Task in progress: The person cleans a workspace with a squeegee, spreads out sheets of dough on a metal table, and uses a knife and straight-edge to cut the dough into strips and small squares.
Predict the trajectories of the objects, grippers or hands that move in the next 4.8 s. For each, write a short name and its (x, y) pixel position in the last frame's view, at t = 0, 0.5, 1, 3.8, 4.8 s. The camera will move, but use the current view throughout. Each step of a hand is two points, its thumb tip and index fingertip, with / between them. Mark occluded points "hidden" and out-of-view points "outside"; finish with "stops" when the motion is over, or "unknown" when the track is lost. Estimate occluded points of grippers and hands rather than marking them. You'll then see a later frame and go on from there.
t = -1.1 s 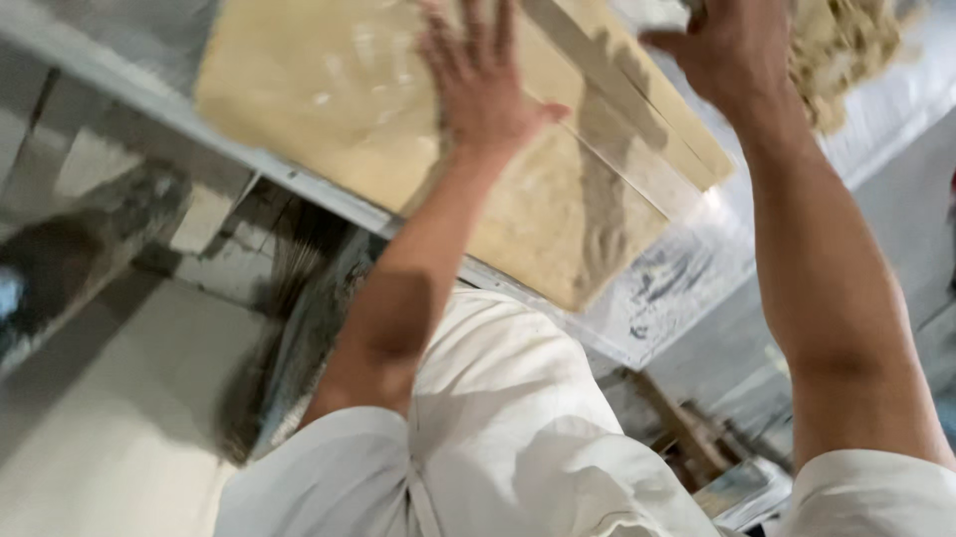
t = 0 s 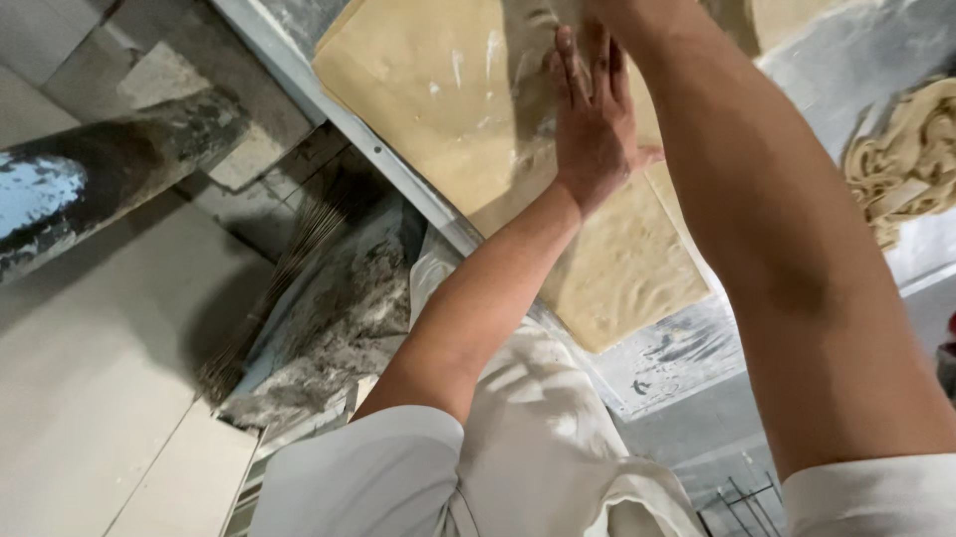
metal knife: hidden (647, 118) (729, 236) (802, 253) (724, 285)
clear plastic straight-edge: (639, 127) (639, 127) (639, 127) (626, 131) (546, 105)

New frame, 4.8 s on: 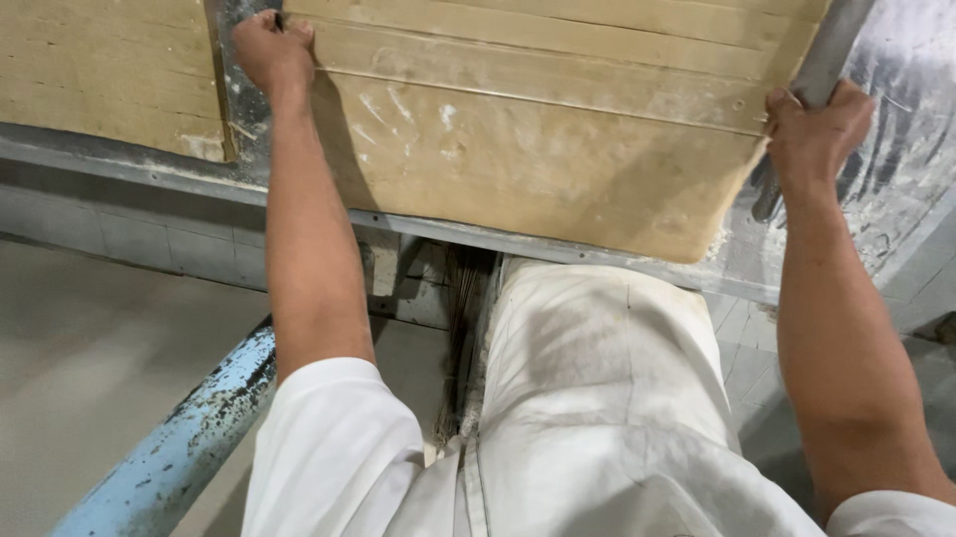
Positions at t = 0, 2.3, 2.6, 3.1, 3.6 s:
metal knife: (816, 82) hidden (626, 42) (753, 67) (798, 83)
clear plastic straight-edge: (535, 75) (612, 41) stops
left hand: (302, 27)/(288, 32) (497, 73)/(396, 42) (502, 70)/(430, 46) (683, 95)/(566, 57) (773, 93)/(774, 70)
right hand: (780, 98)/(786, 94) (471, 22)/outside (655, 55)/(666, 38) (803, 77)/(795, 62) (880, 99)/(851, 71)

